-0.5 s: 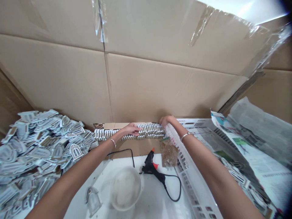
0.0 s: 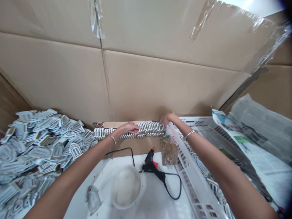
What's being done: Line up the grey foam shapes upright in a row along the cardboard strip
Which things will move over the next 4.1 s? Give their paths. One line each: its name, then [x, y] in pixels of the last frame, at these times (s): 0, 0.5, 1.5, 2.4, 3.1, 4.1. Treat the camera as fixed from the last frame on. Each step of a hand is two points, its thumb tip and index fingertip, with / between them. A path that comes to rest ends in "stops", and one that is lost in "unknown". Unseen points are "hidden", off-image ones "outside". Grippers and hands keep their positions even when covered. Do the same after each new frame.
grey arched foam shape: [94, 200] [94, 200] [88, 211] outside stops
left hand: [143, 128]/[138, 130] [143, 127]/[139, 131] [92, 215]/[98, 192] [51, 203]/[57, 192] [59, 201]/[62, 195] [77, 159]/[77, 147]

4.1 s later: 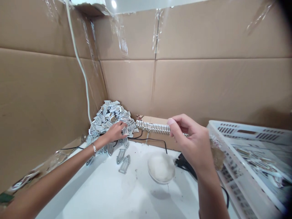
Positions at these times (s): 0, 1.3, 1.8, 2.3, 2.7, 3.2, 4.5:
left hand: [126, 135]/[127, 127] [119, 160]/[120, 158] [128, 137]/[129, 134] [129, 127]/[124, 122] [128, 129]/[124, 122] [127, 130]/[124, 127] [132, 135]/[131, 131]

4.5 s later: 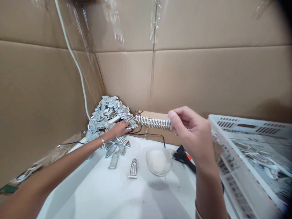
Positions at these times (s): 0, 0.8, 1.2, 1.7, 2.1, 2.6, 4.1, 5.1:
stack of grey foam shapes: hidden hidden [130, 125] [123, 177] [114, 180] [120, 174] [122, 178] [120, 173]
right hand: [171, 114]/[171, 123] [174, 113]/[174, 121] [177, 113]/[175, 121] [170, 114]/[169, 122] [167, 115]/[167, 122] [165, 117]/[165, 124] [172, 115]/[172, 123] [178, 114]/[177, 122]

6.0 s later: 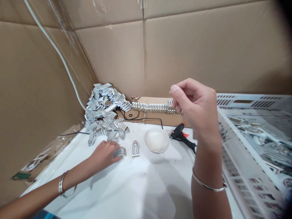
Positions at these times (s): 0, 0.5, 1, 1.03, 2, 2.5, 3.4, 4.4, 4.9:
left hand: [120, 156]/[117, 154] [120, 157]/[119, 153] [121, 160]/[123, 154] [121, 160]/[122, 154] [123, 159]/[123, 152] [117, 144]/[108, 148] [102, 146]/[111, 148] [116, 160]/[120, 155] [118, 139]/[123, 137]

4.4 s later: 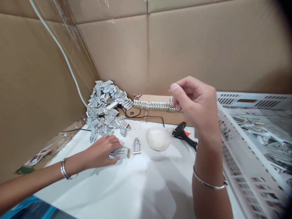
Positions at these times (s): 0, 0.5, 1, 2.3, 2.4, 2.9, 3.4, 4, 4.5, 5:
left hand: [118, 156]/[122, 152] [120, 136]/[125, 134] [119, 136]/[118, 135] [119, 155]/[123, 149] [119, 155]/[123, 149] [121, 129]/[128, 127] [123, 126]/[129, 126] [112, 131]/[121, 134] [118, 134]/[116, 137] [119, 142]/[119, 138]

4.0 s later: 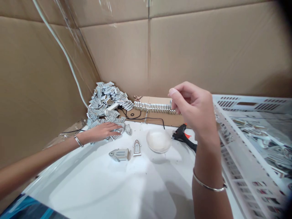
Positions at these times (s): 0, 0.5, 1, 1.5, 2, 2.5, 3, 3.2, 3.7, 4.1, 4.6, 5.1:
stack of grey foam shapes: [120, 155] [120, 155] [120, 155] [121, 153] [120, 153] [122, 154] [124, 154] [124, 154] [124, 153] [119, 130] [123, 123] [154, 99]
left hand: [112, 133]/[120, 136] [117, 136]/[116, 139] [119, 144]/[119, 140] [121, 155]/[120, 149] [121, 156]/[121, 151] [120, 161]/[123, 153] [120, 158]/[122, 155] [120, 159]/[122, 155] [119, 159]/[122, 155] [116, 137]/[122, 137] [124, 123]/[129, 123] [146, 107]/[151, 96]
right hand: [172, 91]/[172, 101] [171, 92]/[171, 100] [169, 92]/[170, 101] [169, 92]/[170, 102] [170, 92]/[170, 101] [171, 92]/[171, 101] [172, 92]/[171, 100] [170, 93]/[170, 101] [145, 110]/[146, 116] [114, 147]/[116, 125] [120, 132]/[121, 112] [154, 104]/[161, 96]

